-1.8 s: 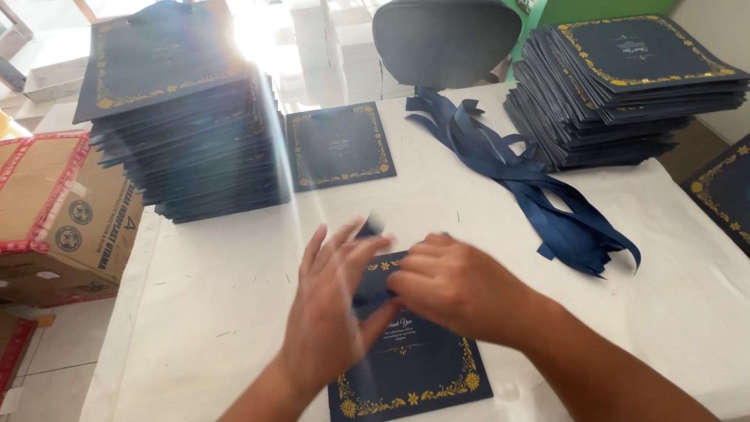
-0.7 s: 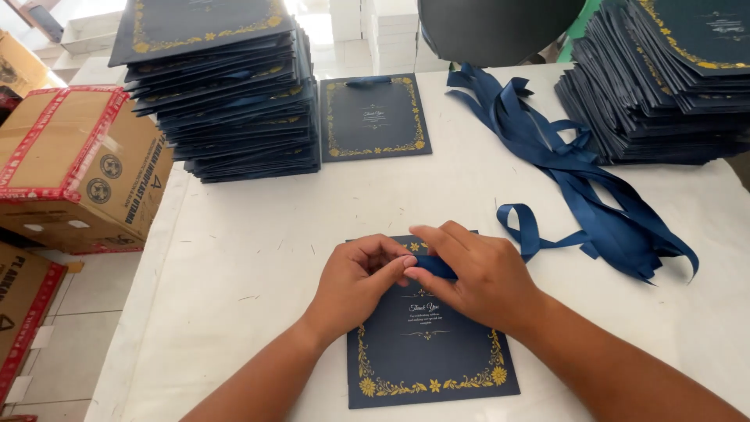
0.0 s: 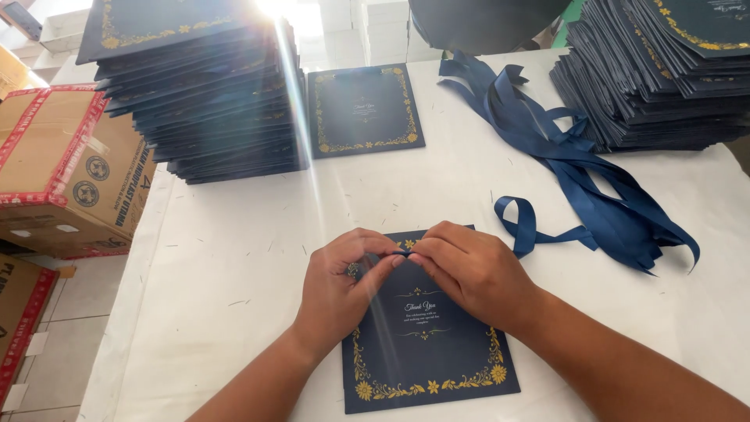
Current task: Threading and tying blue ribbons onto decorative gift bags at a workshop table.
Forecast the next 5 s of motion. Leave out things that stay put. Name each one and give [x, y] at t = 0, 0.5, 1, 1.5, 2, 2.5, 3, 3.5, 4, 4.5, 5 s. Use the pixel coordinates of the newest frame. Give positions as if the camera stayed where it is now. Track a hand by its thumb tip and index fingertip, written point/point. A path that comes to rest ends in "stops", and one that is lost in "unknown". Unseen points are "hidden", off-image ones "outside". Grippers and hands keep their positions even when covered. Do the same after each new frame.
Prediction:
navy gift bag with gold floral border: [424, 316] [424, 316] [424, 316] [424, 316] [424, 316] [424, 316] [424, 316] [424, 316] [414, 344] [414, 351] [416, 352]
blue satin ribbon: [518, 232] [517, 244] [517, 244] [517, 255] [515, 256] [519, 256] [520, 258] [526, 253] [526, 256] [521, 258] [520, 259]
left hand: [401, 258]/[401, 253] [398, 258]/[402, 249] [400, 262]/[402, 253] [397, 260]/[400, 255] [383, 264]/[397, 262] [380, 252]/[392, 236] [396, 257]/[399, 255] [421, 262]/[396, 209] [390, 287]/[388, 273] [379, 282]/[396, 284] [402, 284]/[402, 276]
right hand: [416, 255]/[412, 251] [410, 259]/[406, 255] [412, 260]/[407, 257] [415, 266]/[413, 271] [411, 253]/[399, 255] [409, 256]/[405, 255] [408, 256]/[405, 256] [422, 236]/[422, 237] [413, 261]/[422, 264] [407, 272]/[415, 277] [408, 278]/[412, 280]

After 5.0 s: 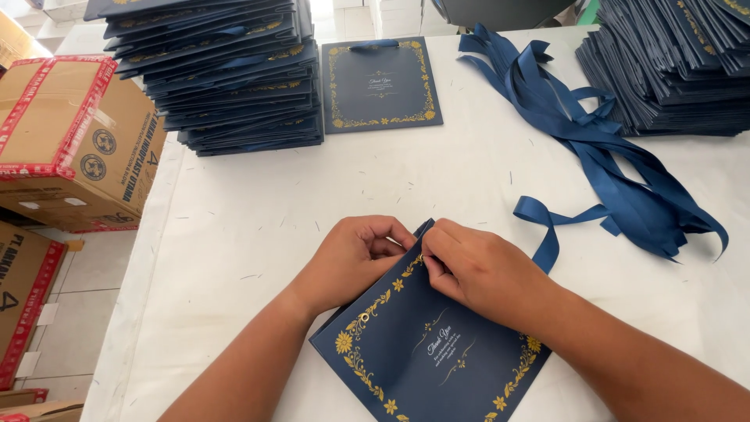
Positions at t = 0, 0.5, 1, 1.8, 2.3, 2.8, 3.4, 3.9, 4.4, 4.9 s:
navy gift bag with gold floral border: [432, 332] [434, 333] [439, 327] [450, 324] [449, 324] [445, 324] [445, 324] [447, 325] stops
blue satin ribbon: [546, 240] [545, 242] [511, 213] [492, 242] [433, 235] [307, 183] [299, 222] [302, 223] [329, 263] [427, 238]
left hand: [420, 262]/[421, 255] [418, 259]/[412, 252] [357, 199]/[357, 193] [434, 270]/[437, 233] [425, 243]/[428, 219] [213, 143]/[226, 120] [168, 163]/[198, 121] [160, 172]/[189, 159] [231, 192]/[273, 134] [320, 166]/[334, 152]
right hand: [426, 257]/[429, 260] [424, 257]/[432, 260] [426, 266]/[416, 205] [508, 197]/[545, 180] [419, 277]/[409, 242] [423, 273]/[428, 215] [435, 262]/[432, 235] [441, 256]/[439, 249] [405, 304]/[412, 286] [459, 277]/[462, 276]

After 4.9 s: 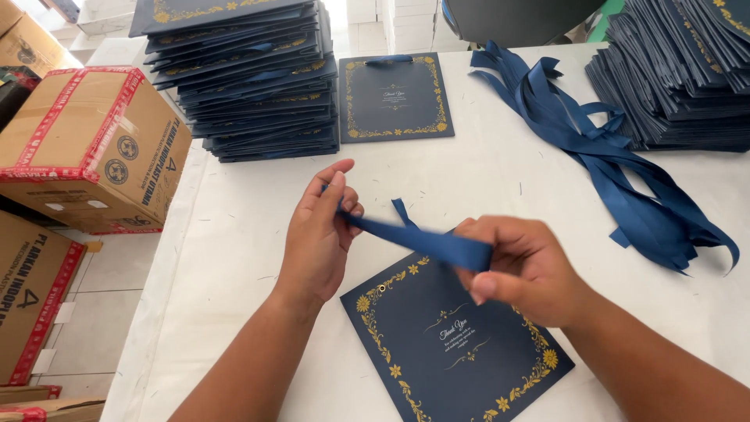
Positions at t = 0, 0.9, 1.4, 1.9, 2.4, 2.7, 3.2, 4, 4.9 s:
blue satin ribbon: [439, 245] [478, 210] [425, 265] [430, 276] [448, 259] [449, 262] [442, 273] [440, 273] [435, 272]
left hand: [338, 175]/[352, 163] [423, 257]/[417, 180] [435, 275]/[437, 197] [427, 244]/[423, 190] [427, 249]/[430, 225] [426, 244]/[429, 235] [428, 241]/[432, 231] [421, 254]/[430, 247] [427, 246]/[430, 244]
right hand: [470, 282]/[473, 281] [588, 211]/[471, 192] [438, 273]/[420, 229] [441, 249]/[433, 232] [443, 247]/[443, 233] [435, 247]/[437, 232] [444, 241]/[437, 248] [447, 248]/[441, 245] [438, 249]/[436, 250]

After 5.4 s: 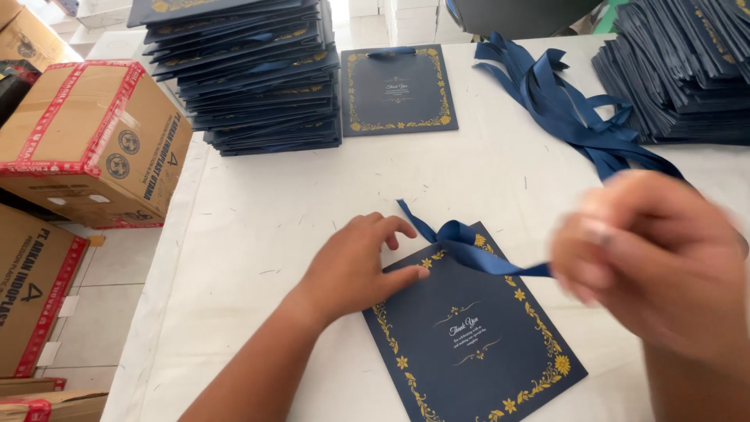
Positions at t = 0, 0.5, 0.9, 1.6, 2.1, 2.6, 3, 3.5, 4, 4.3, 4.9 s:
navy gift bag with gold floral border: [465, 327] [467, 328] [481, 333] [487, 334] [492, 337] [487, 357] [392, 351] [398, 353] [436, 355] stops
blue satin ribbon: [471, 252] [516, 284] [499, 228] [499, 247] [509, 250] [447, 292] [422, 285] [447, 280] [447, 270] [445, 266] [438, 237]
left hand: [424, 269]/[415, 241] [411, 293]/[392, 272] [403, 271]/[427, 277] [408, 289]/[435, 285] [417, 290]/[442, 284] [404, 266]/[419, 252] [351, 211]/[358, 195] [402, 274]/[399, 258] [413, 324]/[421, 268] [429, 296]/[416, 269] [407, 257]/[413, 246]
right hand: [587, 232]/[589, 243] [728, 333]/[726, 339] [443, 296]/[445, 303] [446, 298]/[455, 306] [437, 308]/[449, 316] [410, 329]/[461, 285] [423, 319]/[436, 278] [483, 232]/[508, 251] [463, 222]/[476, 230] [463, 225]/[476, 251] [479, 235]/[473, 240]

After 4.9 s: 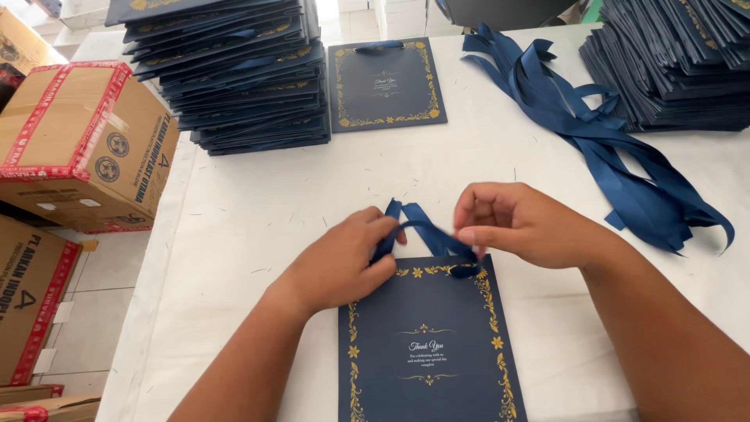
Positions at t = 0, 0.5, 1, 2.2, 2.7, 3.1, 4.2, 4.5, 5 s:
blue satin ribbon: [424, 232] [424, 231] [412, 236] [406, 270] [408, 271] [409, 274] [426, 271] [426, 268] [412, 272]
left hand: [393, 253]/[400, 242] [369, 236]/[358, 246] [365, 249]/[362, 256] [372, 254]/[359, 263] [368, 229]/[362, 236] [363, 216]/[350, 237] [444, 303]/[435, 262] [444, 276]/[433, 238] [381, 186]/[367, 186]
right hand: [465, 229]/[458, 235] [458, 228]/[462, 236] [442, 237]/[445, 245] [431, 246]/[445, 255] [433, 219]/[439, 231] [447, 200]/[448, 215] [436, 214]/[440, 222] [433, 203]/[440, 214] [405, 189]/[413, 181]

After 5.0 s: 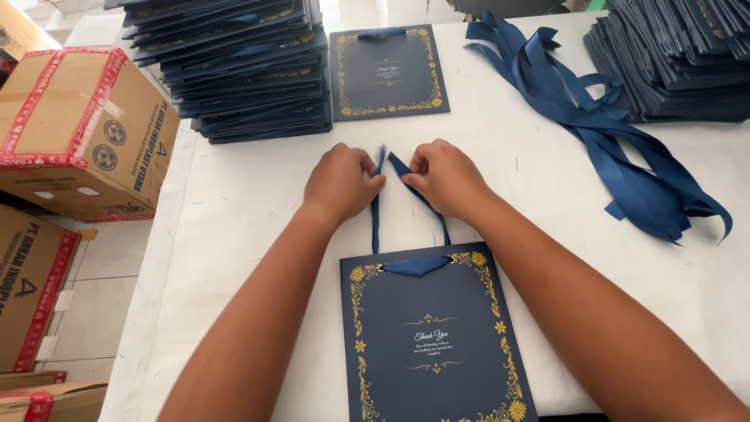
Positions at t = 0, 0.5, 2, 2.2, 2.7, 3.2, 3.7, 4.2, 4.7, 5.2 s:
navy gift bag with gold floral border: [431, 336] [431, 336] [431, 336] [431, 336] [431, 336] [431, 336] [431, 336] [415, 288] [415, 279] [433, 253]
blue satin ribbon: [415, 258] [418, 239] [416, 198] [414, 197] [411, 198] [413, 199] [413, 195] [398, 169] [402, 174] [406, 160]
left hand: [384, 173]/[370, 173] [384, 144]/[386, 132] [406, 147]/[409, 146] [386, 141]/[399, 133] [402, 165]/[409, 147] [396, 149]/[410, 148] [389, 134]/[401, 141] [354, 123]/[371, 132] [342, 117]/[356, 129] [386, 144]/[387, 117]
right hand: [408, 176]/[416, 168] [425, 141]/[423, 140] [410, 150]/[413, 159] [406, 152]/[414, 162] [395, 161]/[401, 175] [391, 166]/[398, 175] [398, 163]/[397, 167] [404, 167]/[400, 148] [383, 187]/[391, 183] [406, 152]/[402, 150]

